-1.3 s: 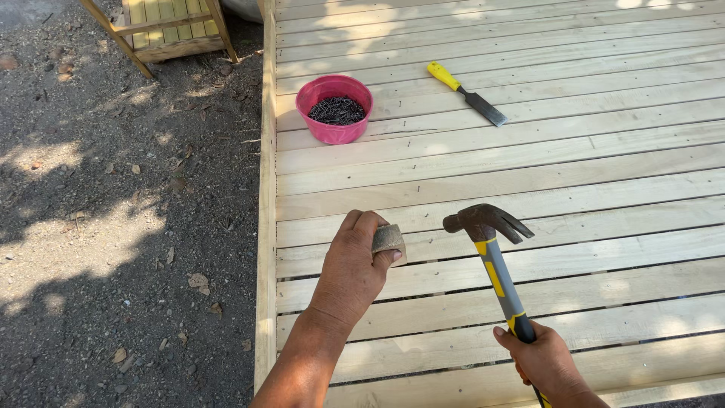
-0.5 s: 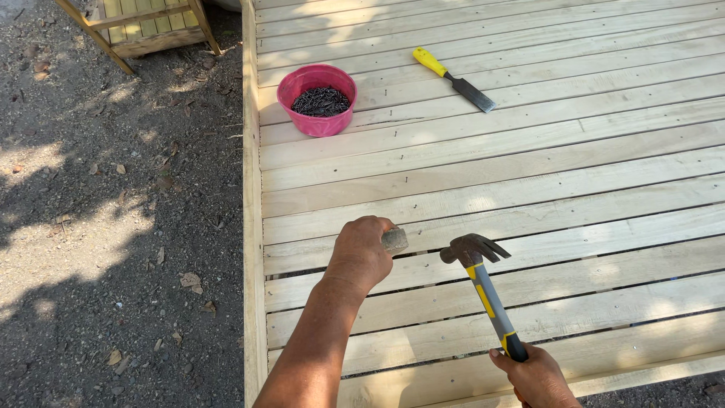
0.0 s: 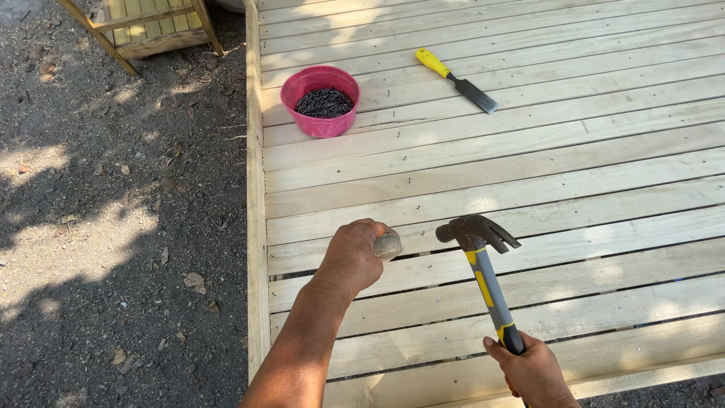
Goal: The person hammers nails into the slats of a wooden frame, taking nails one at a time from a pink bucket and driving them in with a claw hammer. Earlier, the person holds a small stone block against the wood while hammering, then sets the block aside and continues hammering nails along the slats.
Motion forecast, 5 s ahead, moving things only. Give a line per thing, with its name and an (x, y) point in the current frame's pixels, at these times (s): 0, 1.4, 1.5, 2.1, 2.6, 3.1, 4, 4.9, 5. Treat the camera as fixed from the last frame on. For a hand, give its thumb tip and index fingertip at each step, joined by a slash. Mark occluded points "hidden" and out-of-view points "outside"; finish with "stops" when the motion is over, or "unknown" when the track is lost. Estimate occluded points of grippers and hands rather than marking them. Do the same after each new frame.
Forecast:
claw hammer with yellow, gray and black handle: (489, 286) (478, 276) (489, 274) (479, 281) (478, 288) (482, 290) (450, 249) (449, 249) (455, 242)
small gray-topped block: (386, 245) (371, 217) (369, 213) (376, 211) (373, 208) (374, 207) (390, 204) (390, 203) (383, 201)
left hand: (371, 261)/(392, 241) (367, 235)/(373, 207) (367, 230)/(373, 199) (379, 226)/(381, 198) (375, 222)/(378, 192) (370, 225)/(379, 195) (382, 207)/(384, 197) (381, 216)/(378, 193) (388, 215)/(371, 185)
right hand: (488, 342)/(505, 361) (495, 324)/(518, 337) (495, 319)/(512, 330) (508, 325)/(522, 326) (503, 331)/(522, 339) (506, 337)/(526, 343) (447, 289)/(467, 288) (447, 291)/(465, 296) (456, 288)/(475, 295)

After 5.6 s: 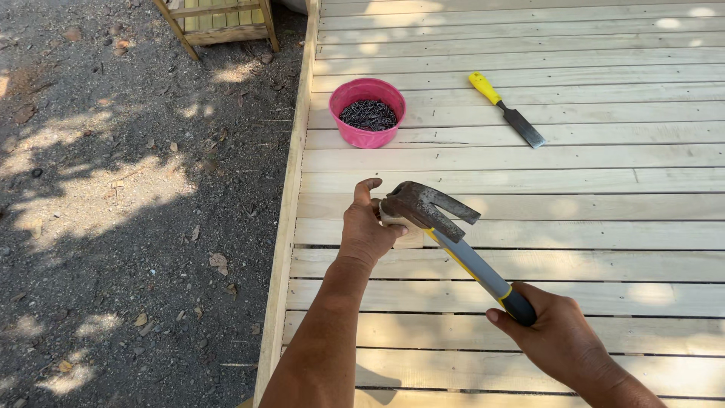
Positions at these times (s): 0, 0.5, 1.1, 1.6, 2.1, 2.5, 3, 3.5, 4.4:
claw hammer with yellow, gray and black handle: (476, 266) (493, 263) (493, 273) (487, 275) (485, 283) (501, 302) (486, 302) (486, 300) (498, 290)
small gray-topped block: (395, 219) (408, 223) (412, 225) (409, 225) (409, 229) (411, 225) (410, 224) (408, 226) (408, 231)
left hand: (408, 230)/(382, 184) (410, 237)/(385, 188) (414, 237)/(391, 187) (412, 237)/(390, 188) (415, 240)/(394, 191) (410, 241)/(395, 194) (410, 242)/(405, 205) (407, 242)/(410, 215) (407, 248)/(410, 218)
right hand: (488, 313)/(507, 316) (494, 317)/(517, 332) (489, 321)/(507, 331) (489, 322)/(507, 332) (490, 332)/(506, 343) (500, 346)/(513, 351) (495, 340)/(507, 336) (501, 351)/(513, 350) (497, 339)/(511, 343)

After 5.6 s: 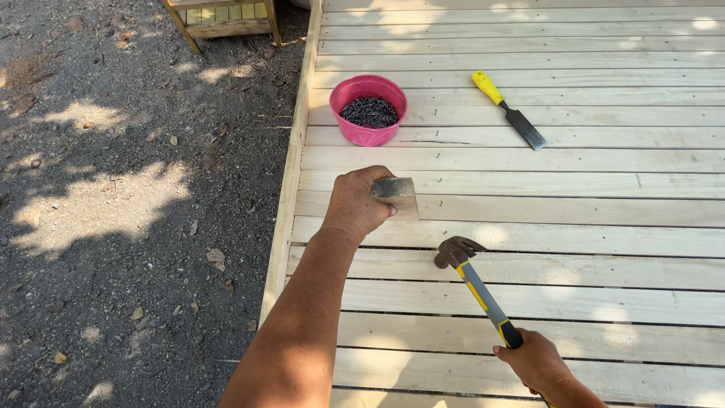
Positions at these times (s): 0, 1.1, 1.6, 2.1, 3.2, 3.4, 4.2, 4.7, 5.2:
claw hammer with yellow, gray and black handle: (483, 296) (474, 234) (474, 236) (467, 240) (470, 241) (468, 242) (513, 276) (494, 295) (473, 286)
small gray-topped block: (395, 194) (399, 190) (400, 194) (396, 196) (400, 193) (400, 196) (408, 200) (416, 199) (414, 202)
left hand: (394, 213)/(393, 186) (403, 206)/(378, 147) (400, 207)/(379, 149) (396, 210)/(377, 154) (401, 209)/(385, 153) (398, 213)/(384, 159) (397, 223)/(406, 191) (401, 219)/(412, 189) (401, 222)/(411, 195)
right hand: (495, 351)/(508, 353) (477, 284)/(496, 298) (480, 287)/(503, 303) (473, 290)/(486, 299) (474, 286)/(486, 292) (473, 287)/(488, 293) (499, 318)/(509, 325) (488, 330)/(498, 336) (481, 328)/(492, 330)

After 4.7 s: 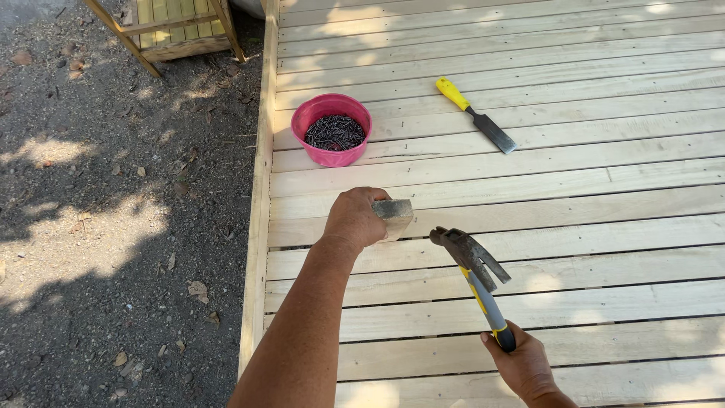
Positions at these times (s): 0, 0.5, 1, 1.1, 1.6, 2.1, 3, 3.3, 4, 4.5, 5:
claw hammer with yellow, gray and black handle: (483, 297) (461, 289) (466, 280) (464, 279) (450, 279) (470, 226) (481, 236) (492, 233) (463, 259) (471, 266) (461, 263)
small gray-topped block: (393, 214) (391, 218) (377, 211) (368, 194) (370, 201) (370, 191) (374, 193) (377, 197) (382, 197) stops
left hand: (380, 237)/(388, 204) (380, 240)/(388, 210) (374, 236)/(376, 200) (366, 220)/(365, 187) (373, 220)/(373, 190) (369, 211)/(365, 168) (369, 215)/(372, 185) (367, 215)/(375, 189) (366, 213)/(380, 188) stops
right hand: (480, 334)/(490, 338) (473, 332)/(484, 332) (484, 327)/(494, 330) (482, 325)/(497, 332) (469, 327)/(484, 331) (454, 269)/(470, 284) (468, 280)/(485, 297) (474, 277)/(486, 293) (456, 291)/(471, 299) (470, 302)/(483, 309) (468, 299)/(481, 308)

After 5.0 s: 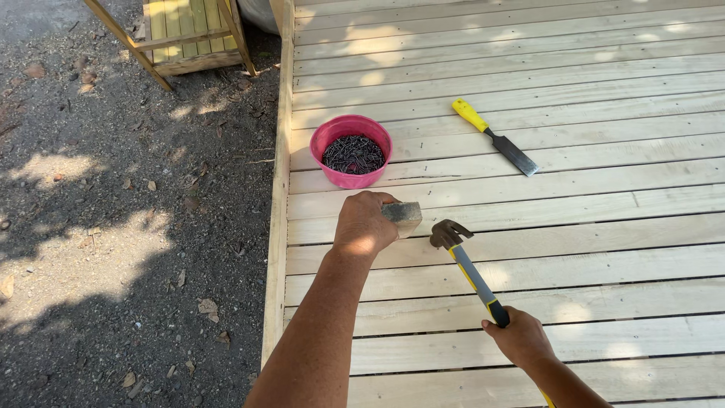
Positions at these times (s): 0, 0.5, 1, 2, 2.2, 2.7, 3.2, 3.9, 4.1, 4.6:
claw hammer with yellow, gray and black handle: (477, 283) (484, 295) (479, 293) (474, 265) (477, 241) (484, 235) (476, 254) (507, 231) (503, 229) (499, 239)
small gray-topped block: (402, 215) (401, 220) (389, 186) (388, 210) (382, 199) (384, 202) (372, 198) (396, 201) stops
left hand: (387, 231)/(400, 206) (389, 235)/(398, 210) (392, 208)/(386, 174) (385, 227)/(394, 198) (381, 217)/(382, 191) (383, 219)/(384, 192) (383, 217)/(380, 190) (390, 222)/(396, 192) (390, 218)/(397, 189) (386, 219)/(391, 190)
right hand: (485, 321)/(498, 330) (494, 338)/(504, 339) (492, 342)/(502, 340) (484, 312)/(504, 322) (472, 285)/(490, 296) (470, 279)/(489, 292) (477, 293)/(493, 304) (493, 270)/(506, 283) (487, 272)/(499, 283) (487, 276)/(500, 287)

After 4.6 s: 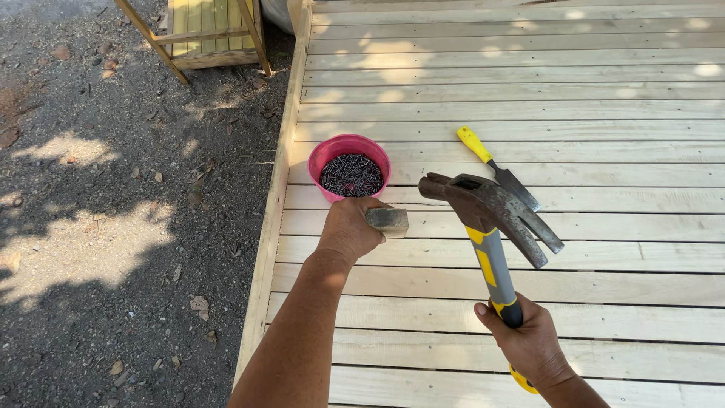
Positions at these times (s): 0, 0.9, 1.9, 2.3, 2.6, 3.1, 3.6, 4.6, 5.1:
claw hammer with yellow, gray and black handle: (494, 272) (472, 283) (464, 285) (463, 292) (467, 297) (478, 269) (482, 268) (469, 297) (472, 275)
small gray-topped block: (389, 221) (385, 222) (383, 223) (377, 226) (385, 223) (392, 213) (394, 208) (404, 212) (404, 215)
left hand: (379, 240)/(388, 212) (379, 242)/(387, 212) (378, 242)/(385, 213) (375, 245)/(378, 216) (380, 243)/(386, 212) (388, 233)/(392, 205) (388, 224)/(387, 192) (401, 215)/(393, 210) (393, 228)/(392, 212)
right hand: (478, 309)/(489, 322) (478, 329)/(489, 332) (469, 330)/(478, 331) (476, 343)/(486, 341) (469, 347)/(484, 353) (473, 310)/(487, 320) (479, 307)/(490, 316) (460, 334)/(479, 336) (471, 316)/(486, 321)

